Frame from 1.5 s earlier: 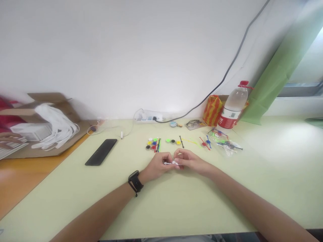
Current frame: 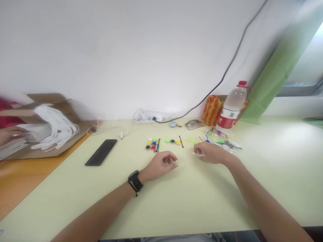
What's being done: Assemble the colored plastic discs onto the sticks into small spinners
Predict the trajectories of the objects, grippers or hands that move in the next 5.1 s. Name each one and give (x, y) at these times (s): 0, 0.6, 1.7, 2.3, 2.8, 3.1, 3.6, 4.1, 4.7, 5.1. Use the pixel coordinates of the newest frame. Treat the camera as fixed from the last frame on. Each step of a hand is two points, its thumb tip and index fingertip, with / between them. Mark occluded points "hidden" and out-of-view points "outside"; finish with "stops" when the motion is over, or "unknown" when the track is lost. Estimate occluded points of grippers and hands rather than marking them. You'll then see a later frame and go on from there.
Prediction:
white disc-and-stick spinner: (199, 155) (209, 149) stops
yellow plastic disc: (178, 143) (178, 143) (178, 143) (178, 143) (178, 143) (178, 143) (176, 143) (173, 156) (176, 160) (176, 160)
yellow plastic stick: (190, 141) (189, 140) (183, 144) (182, 144) (181, 145) (180, 146) (179, 150) (174, 161) (179, 157) (172, 159)
left hand: (178, 165)/(177, 163) (178, 165)/(177, 164) (178, 167)/(177, 167) (178, 168)/(177, 167) (178, 167)/(177, 167) (176, 164)/(176, 163) (176, 163)/(176, 164) (176, 164)/(176, 154) (177, 161)/(177, 159) (174, 161)/(178, 160)
right hand: (204, 158)/(198, 156) (189, 151)/(186, 147) (183, 155)/(182, 149) (181, 155)/(180, 146) (182, 152)/(179, 143) (181, 154)/(176, 146) (178, 158)/(175, 149) (181, 161)/(176, 155) (179, 157)/(177, 161) (180, 159)/(179, 156)

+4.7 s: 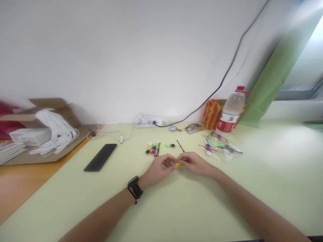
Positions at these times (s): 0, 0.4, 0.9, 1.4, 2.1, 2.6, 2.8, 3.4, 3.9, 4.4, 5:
yellow plastic disc: (177, 165) (177, 165) (177, 167) (177, 166) (177, 166) (177, 166) (177, 166) (177, 166) (180, 169) (177, 173) (175, 166)
yellow plastic stick: (180, 163) (173, 164) (175, 167) (177, 169) (177, 169) (177, 169) (177, 169) (177, 169) (179, 170) (173, 178) (175, 173)
lime green plastic stick: (188, 149) (188, 149) (188, 149) (188, 149) (188, 149) (191, 156) (192, 158) (196, 167) hidden hidden hidden
left hand: (178, 166)/(178, 164) (175, 166)/(179, 165) (178, 173)/(179, 171) (170, 165)/(172, 155) (167, 161)/(166, 163) (168, 162)/(167, 165) (169, 163)/(167, 165) (170, 164)/(169, 167) (171, 164)/(171, 161) (177, 171)/(184, 169) (174, 165)/(175, 163)
right hand: (180, 162)/(178, 166) (180, 164)/(180, 161) (179, 165)/(181, 164) (186, 159)/(187, 156) (193, 159)/(190, 158) (190, 161)/(185, 156) (192, 159)/(188, 155) (187, 167)/(183, 157) (186, 171)/(181, 171) (181, 174)/(179, 175) (183, 170)/(184, 147)

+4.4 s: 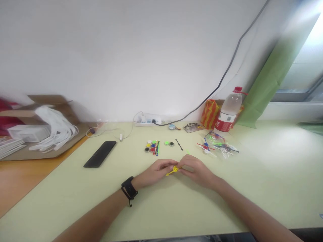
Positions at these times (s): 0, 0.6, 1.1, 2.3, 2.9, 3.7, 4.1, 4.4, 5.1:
yellow plastic disc: (175, 169) (173, 163) (174, 163) (172, 161) (172, 162) (174, 165) (174, 165) (174, 163) (182, 150)
yellow plastic stick: (172, 172) (173, 168) (174, 167) (171, 166) (171, 164) (174, 167) (174, 170) (175, 167) (185, 151)
left hand: (175, 167)/(182, 166) (172, 162)/(174, 160) (173, 163)/(175, 162) (171, 162)/(171, 160) (172, 164)/(171, 161) (174, 166)/(173, 164) (174, 168)/(173, 164) (174, 168)/(173, 163) (173, 165)/(172, 166)
right hand: (179, 171)/(177, 171) (181, 167)/(182, 145) (180, 164)/(181, 165) (187, 157)/(189, 175) (184, 162)/(194, 179) (178, 170)/(179, 172) (178, 170)/(176, 170) (177, 171)/(178, 176) (190, 151)/(187, 151)

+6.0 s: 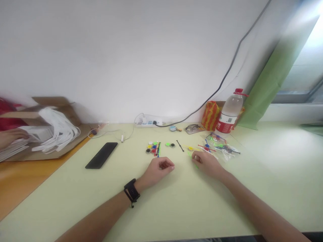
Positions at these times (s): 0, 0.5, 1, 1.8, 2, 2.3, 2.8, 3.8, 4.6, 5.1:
lime green plastic disc: (167, 145) (167, 145) (167, 145) (167, 145) (167, 145) (167, 145) (167, 145) (167, 146) (172, 169) (171, 166)
lime green plastic stick: (191, 157) (177, 169) (180, 166) (175, 148) (174, 148) (173, 148) (173, 148) (173, 150) (177, 166) (174, 167)
left hand: (175, 167)/(174, 169) (174, 172)/(176, 173) (171, 165)/(172, 168) (174, 173)/(176, 174) (175, 173)/(177, 176) (174, 173)/(176, 175) (174, 173)/(177, 174) (174, 174)/(177, 175) (175, 174)/(174, 171) (173, 171)/(174, 167)
right hand: (196, 161)/(195, 162) (186, 174)/(184, 177) (186, 169)/(182, 169) (182, 164)/(177, 154) (178, 162)/(174, 153) (179, 160)/(175, 155) (179, 160)/(176, 155) (179, 161)/(175, 156) (179, 159)/(191, 165) (177, 162)/(186, 167)

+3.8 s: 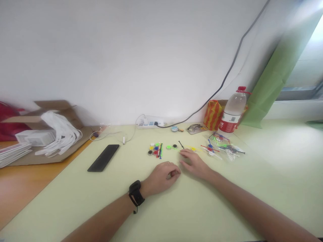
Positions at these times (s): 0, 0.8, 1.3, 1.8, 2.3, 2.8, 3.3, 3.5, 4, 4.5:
lime green plastic disc: (169, 147) (175, 171) (174, 168) (174, 167) (174, 165) (175, 166) (173, 170) (173, 171) (178, 166) (176, 162)
lime green plastic stick: (176, 151) (180, 168) (177, 169) (172, 170) (171, 168) (170, 168) (170, 172) (170, 173) (175, 172) (177, 166)
left hand: (177, 176)/(180, 177) (178, 176)/(177, 172) (177, 173)/(177, 169) (179, 171)/(179, 168) (177, 170)/(179, 165) (176, 170)/(180, 165) (174, 173)/(176, 172) (173, 174)/(175, 174) (177, 170)/(180, 168) (175, 164)/(174, 159)
right hand: (182, 162)/(178, 157) (182, 160)/(195, 166) (180, 164)/(190, 168) (179, 166)/(178, 168) (178, 165)/(178, 166) (177, 165)/(179, 167) (176, 170)/(180, 170) (176, 171)/(180, 172) (178, 163)/(179, 163) (181, 161)/(178, 150)

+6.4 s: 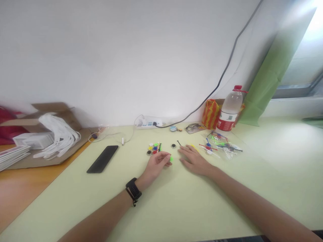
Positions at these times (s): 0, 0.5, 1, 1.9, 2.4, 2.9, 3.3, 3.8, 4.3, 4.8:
lime green plastic stick: (172, 163) (171, 163) (171, 163) (172, 163) (170, 161) (167, 157) (166, 155) (170, 159) (173, 165) (174, 166)
black plastic stick: (181, 145) (185, 153) (183, 150) (181, 148) (183, 151) (183, 155) stops
black plastic disc: (173, 145) (173, 145) (173, 145) (173, 145) (174, 149) (177, 164) stops
left hand: (171, 156)/(171, 157) (171, 156)/(171, 157) (171, 156)/(171, 157) (171, 156)/(171, 158) (169, 154)/(169, 156) (166, 152)/(166, 153) (168, 154)/(166, 152) (169, 155)/(170, 156) (171, 158)/(173, 159) (172, 160)/(174, 162)
right hand: (182, 161)/(178, 152) (185, 156)/(181, 158) (188, 153)/(186, 154) (184, 157)/(179, 151) (186, 156)/(182, 157) (191, 155)/(191, 159) (188, 157)/(189, 161) (184, 159)/(178, 153) (185, 161)/(178, 148) (180, 167)/(177, 167)

